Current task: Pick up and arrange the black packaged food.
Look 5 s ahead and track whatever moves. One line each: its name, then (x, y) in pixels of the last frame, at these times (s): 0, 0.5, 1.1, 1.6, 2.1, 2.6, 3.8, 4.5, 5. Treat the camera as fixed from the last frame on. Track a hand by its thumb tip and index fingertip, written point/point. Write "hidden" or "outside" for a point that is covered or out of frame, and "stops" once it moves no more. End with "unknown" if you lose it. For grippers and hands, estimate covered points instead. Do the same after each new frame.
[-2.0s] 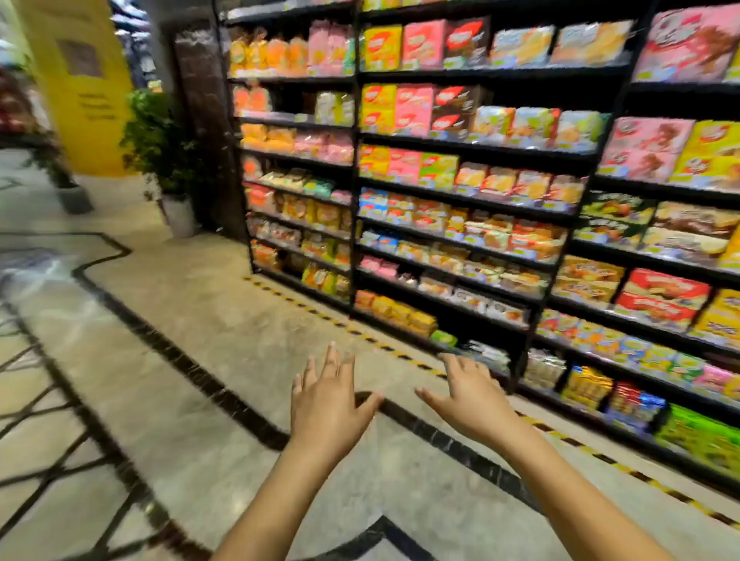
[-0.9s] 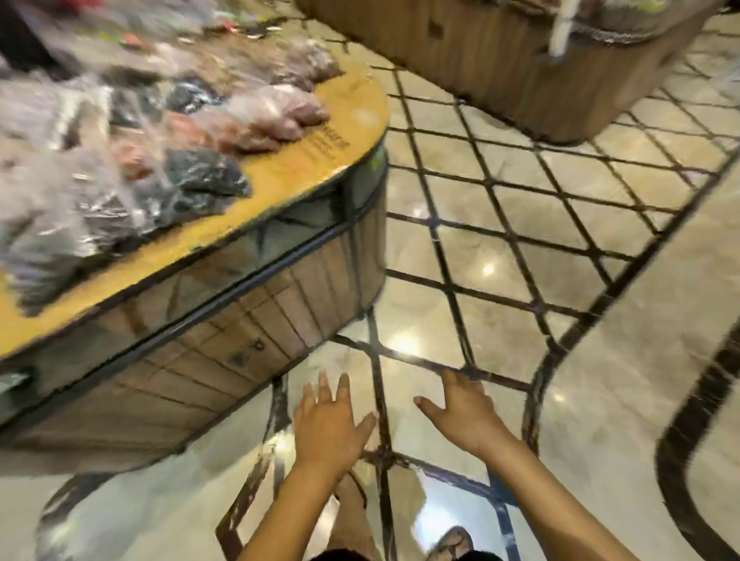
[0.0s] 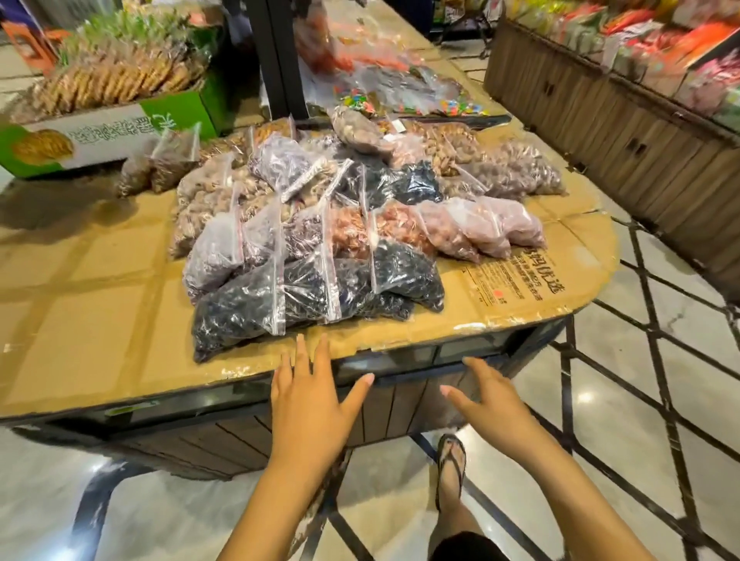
bag of black dried fruit: (407, 184) (407, 184) (401, 180) (412, 163) (463, 169) (469, 238) (471, 274) stops
bag of black dried fruit: (358, 160) (358, 160) (364, 160) (355, 164) (362, 164) (378, 154) (361, 256) (157, 288) (181, 304)
left hand: (367, 371)/(322, 326) (417, 184)/(365, 171) (374, 162)/(333, 162) (365, 163)/(332, 163) (366, 159)/(344, 157) (367, 128)/(354, 134) (366, 236)/(346, 197) (165, 281)/(154, 270) (165, 321)/(178, 272)
right hand: (441, 383)/(461, 353) (463, 208)/(472, 191) (404, 171)/(419, 176) (407, 166)/(440, 145) (460, 163)/(498, 155) (477, 218)/(488, 229) (379, 236)/(371, 227) (158, 326)/(194, 310) (242, 297)/(273, 274)

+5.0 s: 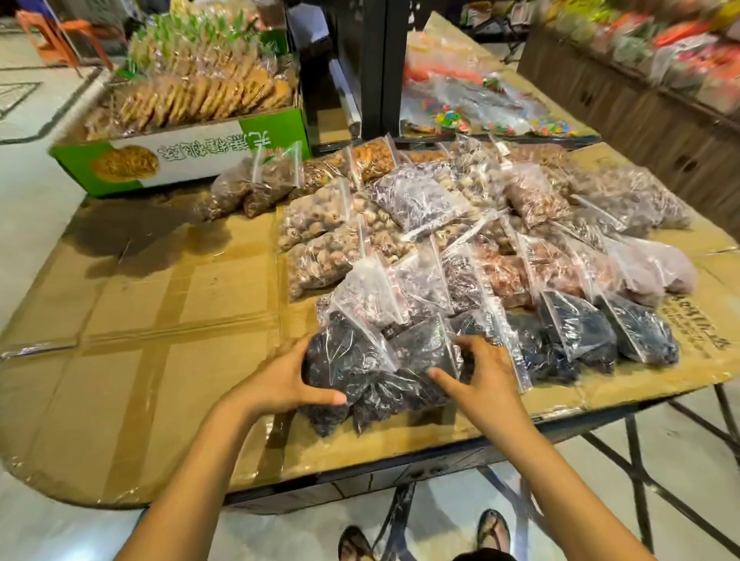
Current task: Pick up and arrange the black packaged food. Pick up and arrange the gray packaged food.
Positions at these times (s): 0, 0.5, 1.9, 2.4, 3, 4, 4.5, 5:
bag of black dried fruit: (345, 368) (347, 375) hidden hidden hidden (331, 389) stops
bag of gray dried fruit: (419, 199) (419, 199) (404, 224) (404, 227) (385, 218) (329, 310) (321, 309) (320, 319)
bag of gray dried fruit: (427, 177) (427, 177) (427, 177) (422, 179) (494, 150) (448, 279) (405, 276) (277, 258)
left hand: (352, 399)/(325, 326) (341, 422)/(346, 328) (429, 168)/(388, 157) (427, 178)/(385, 171) (388, 163)/(357, 177) (283, 264)/(297, 289) (307, 270)/(300, 256) (276, 238)/(266, 232)
right hand: (429, 367)/(452, 336) (426, 361)/(447, 337) (443, 151)/(441, 127) (429, 178)/(449, 167) (511, 111)/(533, 128) (472, 258)/(474, 266) (432, 254)/(438, 260) (329, 251)/(350, 261)

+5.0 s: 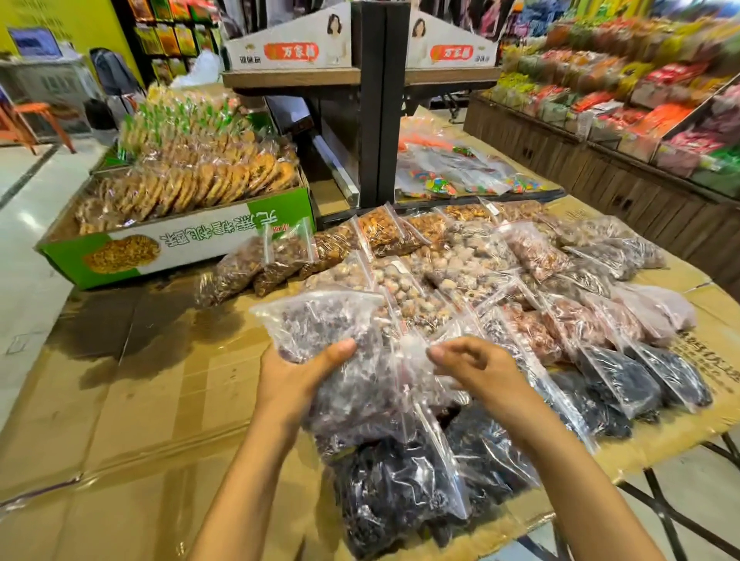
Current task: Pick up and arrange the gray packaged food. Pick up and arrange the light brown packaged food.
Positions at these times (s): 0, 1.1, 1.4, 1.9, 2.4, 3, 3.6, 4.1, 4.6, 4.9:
bag of gray dried fruit: (376, 411) (376, 411) (376, 405) (377, 396) (378, 391) (373, 385) stops
bag of gray dried fruit: (335, 353) (304, 377) (317, 404) (320, 409) (320, 406) (308, 410) stops
bag of light brown round snacks: (462, 272) (462, 272) (462, 272) (462, 272) (462, 272) (462, 272) (462, 272) (473, 281) (442, 260) (371, 261)
bag of light brown round snacks: (476, 243) (476, 243) (476, 243) (476, 243) (476, 243) (476, 243) (476, 243) (484, 241) (511, 245) (532, 244)
left hand: (365, 345)/(326, 328) (286, 410)/(278, 336) (318, 444)/(302, 353) (324, 454)/(308, 367) (330, 448)/(305, 353) (482, 332)/(428, 279) (502, 259)/(446, 239) (481, 261)/(453, 266) (440, 226)/(402, 241) (349, 231)/(345, 251)
right hand: (431, 356)/(426, 353) (297, 345)/(308, 354) (324, 375)/(334, 386) (388, 366)/(403, 374) (388, 352)/(394, 358) (525, 327)/(544, 309) (525, 263)/(528, 246) (491, 253)/(514, 271) (518, 231)/(530, 234) (544, 231)/(556, 218)

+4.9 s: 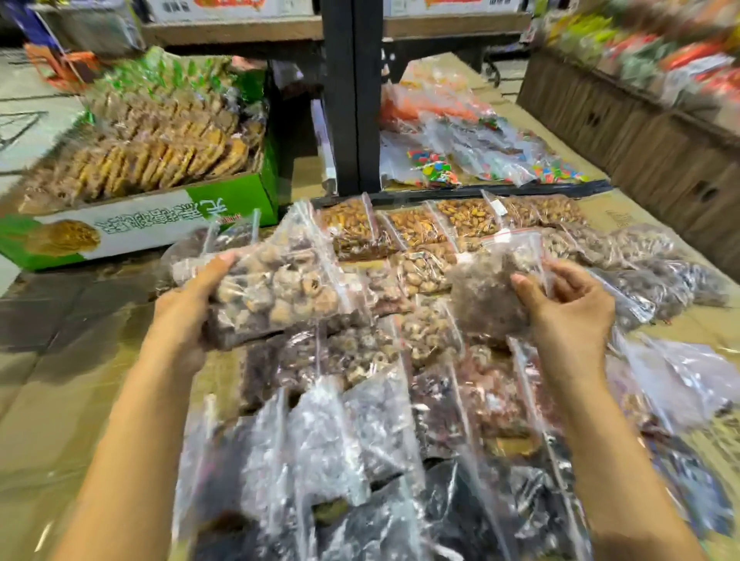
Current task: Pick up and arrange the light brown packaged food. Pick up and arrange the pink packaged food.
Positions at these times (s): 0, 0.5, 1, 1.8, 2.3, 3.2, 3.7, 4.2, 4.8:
bag of light brown round snacks: (277, 291) (202, 330) (237, 307) (104, 311) (104, 311) (204, 304) (212, 309) stops
bag of light brown round snacks: (495, 291) (369, 365) (297, 335) (213, 317) (199, 365) (198, 376) (208, 371) stops
left hand: (237, 256)/(242, 277) (157, 303)/(188, 319) (208, 279)/(220, 300) (156, 315)/(205, 316) (155, 359)/(165, 370) (206, 322)/(195, 291) (189, 343)/(165, 301) (380, 385)/(349, 309) (573, 319)/(508, 278)
right hand: (514, 275)/(536, 258) (389, 338)/(411, 313) (314, 312)/(332, 289) (213, 287)/(237, 300) (227, 339)/(211, 352) (239, 349)/(242, 348) (278, 351)/(305, 322) (518, 370)/(555, 354) (620, 324)/(644, 305)

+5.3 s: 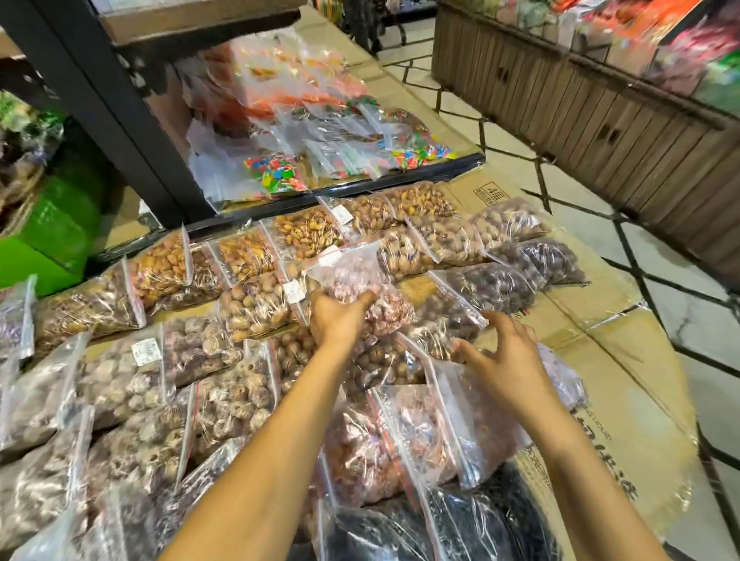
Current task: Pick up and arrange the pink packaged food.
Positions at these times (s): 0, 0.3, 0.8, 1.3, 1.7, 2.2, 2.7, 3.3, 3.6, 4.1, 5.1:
bag of pink snacks: (364, 289) (340, 308) (434, 469) (535, 454) (606, 418) (598, 334) (577, 367) (574, 378) (573, 376) (570, 374) (596, 369)
bag of pink snacks: (557, 379) (557, 379) (557, 379) (560, 379) (562, 378) (566, 377) (545, 393) (553, 397) (553, 397) (552, 395) (537, 401)
bag of pink snacks: (483, 419) (483, 419) (483, 419) (483, 419) (483, 419) (483, 419) (483, 419) (503, 423) (486, 410) (483, 405) (494, 424)
left hand: (375, 287)/(322, 289) (350, 322)/(289, 301) (347, 555)/(352, 438) (549, 457)/(535, 442) (638, 392)/(609, 388) (633, 380)/(544, 311) (593, 427)/(540, 349) (541, 475)/(466, 361) (514, 441)/(444, 367) (604, 438)/(533, 331) (536, 458)/(461, 373)
right hand: (452, 341)/(484, 307) (428, 374)/(457, 338) (482, 521)/(472, 463) (614, 465)/(572, 420) (701, 520)/(664, 362) (651, 376)/(625, 306) (629, 393)/(598, 326) (634, 421)/(592, 339) (624, 422)/(597, 340) (625, 422)/(598, 339) (592, 425)/(534, 339)

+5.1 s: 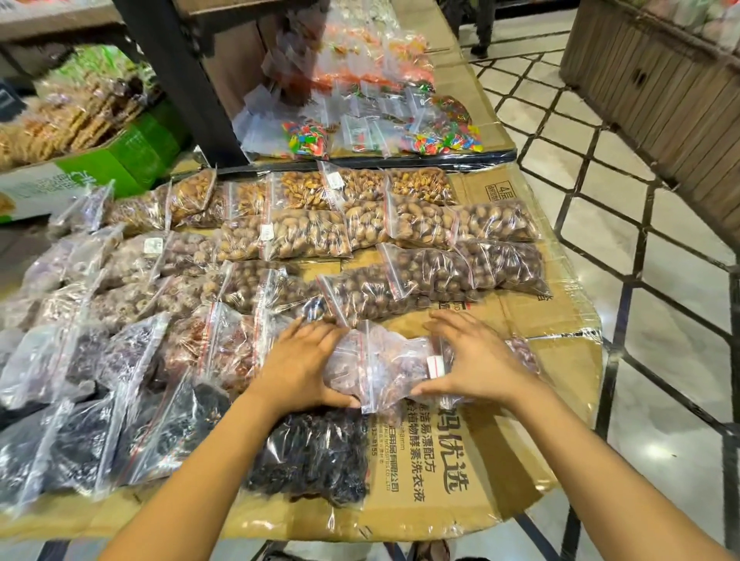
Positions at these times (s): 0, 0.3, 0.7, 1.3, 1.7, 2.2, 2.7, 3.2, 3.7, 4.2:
bag of pink snacks: (486, 368) (488, 368) (501, 372) (501, 372) (501, 372) (497, 376) (469, 365) (470, 368) (471, 370) (452, 345)
bag of pink snacks: (399, 368) (399, 367) (395, 365) (401, 365) (401, 365) (401, 365) (401, 365) (401, 365) (402, 364) (379, 342)
bag of pink snacks: (345, 368) (343, 365) (332, 370) (332, 370) (332, 370) (332, 370) (331, 363) (338, 354) (377, 352) (377, 352)
left hand: (365, 406)/(350, 325) (361, 408)/(339, 328) (243, 340)/(200, 313) (203, 323)/(204, 340) (214, 313)/(207, 298) (266, 326)/(259, 335) (320, 329)/(307, 323) (301, 316)/(300, 322) (375, 340)/(371, 353) (359, 320)/(356, 333)
right hand: (408, 390)/(418, 314) (416, 397)/(422, 327) (348, 385)/(369, 308) (270, 324)/(271, 329) (280, 297)/(282, 296) (393, 344)/(429, 313) (449, 388)/(464, 322) (473, 411)/(487, 326) (477, 414)/(491, 327) (451, 375)/(475, 331)

